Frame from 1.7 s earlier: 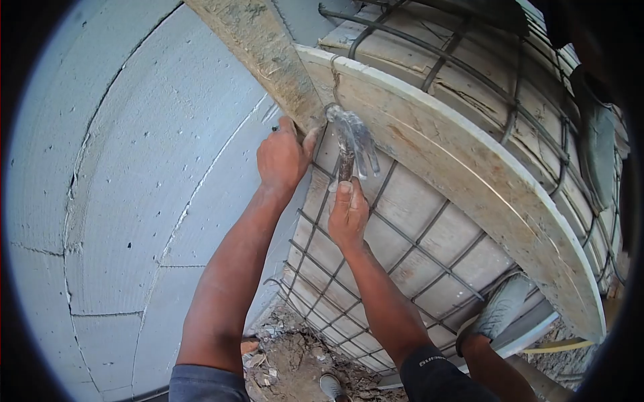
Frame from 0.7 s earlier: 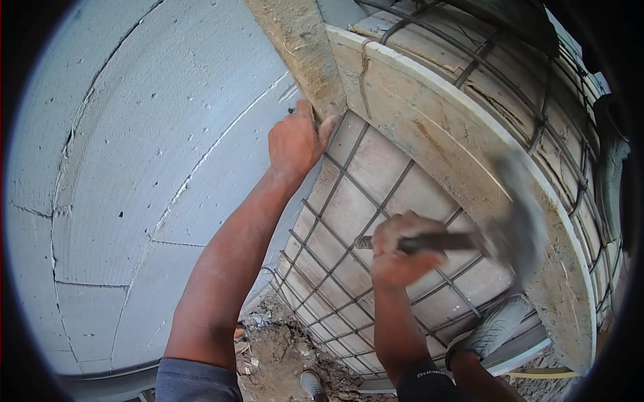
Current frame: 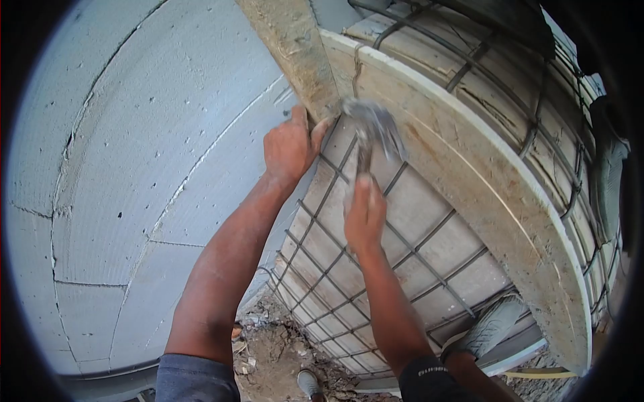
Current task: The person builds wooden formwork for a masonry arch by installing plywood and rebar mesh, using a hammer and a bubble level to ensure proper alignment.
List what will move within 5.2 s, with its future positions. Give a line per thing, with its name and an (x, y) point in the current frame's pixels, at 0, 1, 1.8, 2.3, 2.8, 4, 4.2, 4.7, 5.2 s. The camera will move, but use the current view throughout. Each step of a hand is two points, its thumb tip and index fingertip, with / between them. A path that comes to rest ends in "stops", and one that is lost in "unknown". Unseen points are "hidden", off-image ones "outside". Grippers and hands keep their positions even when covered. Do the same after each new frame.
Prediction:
claw hammer: (364, 156) (332, 208) (327, 190) (328, 188) (333, 201) (414, 256) (359, 172) (350, 196) (350, 132)
left hand: (326, 123)/(301, 119) (262, 19)/outside (264, 10)/outside outside (265, 20)/outside (261, 33)/outside (259, 31)/outside (258, 25)/outside (256, 13)/outside
right hand: (354, 174)/(351, 181) (349, 198)/(325, 208) (309, 189)/(313, 194) (311, 183)/(315, 188) (316, 212)/(314, 217) (380, 242)/(356, 213) (346, 189)/(340, 196) (338, 217)/(336, 214) (341, 157)/(327, 174)

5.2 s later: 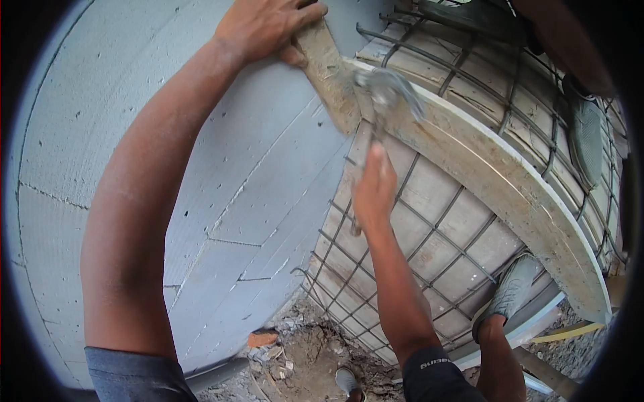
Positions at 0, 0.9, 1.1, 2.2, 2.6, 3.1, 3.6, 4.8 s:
claw hammer: (377, 133) (463, 229) (345, 116) (481, 298) (528, 364) hidden hidden hidden
left hand: (302, 50)/(318, 10) (304, 41)/(316, 8) (295, 46)/(324, 6) (298, 50)/(326, 4) (339, 73)/(356, 26) (375, 83)/(364, 57) (365, 70)/(369, 52) (388, 74)/(372, 69)
right hand: (375, 150)/(364, 165) (451, 239)/(414, 216) (357, 157)/(351, 160) (497, 315)/(505, 299) (526, 371)/(520, 373) (489, 348)/(487, 354) (468, 326)/(472, 330) (453, 382)/(454, 385)

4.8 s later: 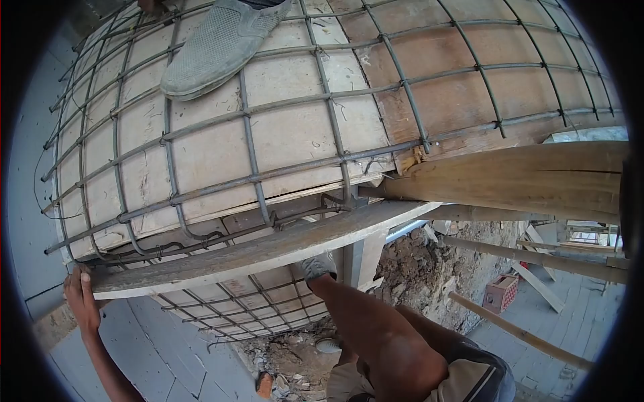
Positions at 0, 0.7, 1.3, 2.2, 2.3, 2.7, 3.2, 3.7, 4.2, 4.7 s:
left hand: (82, 275)/(76, 268) (75, 279)/(81, 267) (77, 282)/(83, 283) (76, 287)/(75, 268) (76, 287)/(75, 268) (77, 283)/(78, 270) (148, 276)/(122, 253) (150, 324)/(141, 308) (173, 285)/(170, 258) (172, 286)/(170, 250)
right hand: (364, 309)/(371, 304) (379, 306)/(383, 298) (326, 294)/(329, 286) (343, 300)/(344, 293) (344, 301)/(345, 294) (345, 299)/(344, 291) (328, 288)/(327, 281) (331, 280)/(328, 273) (336, 285)/(335, 277) (333, 274)/(332, 271)

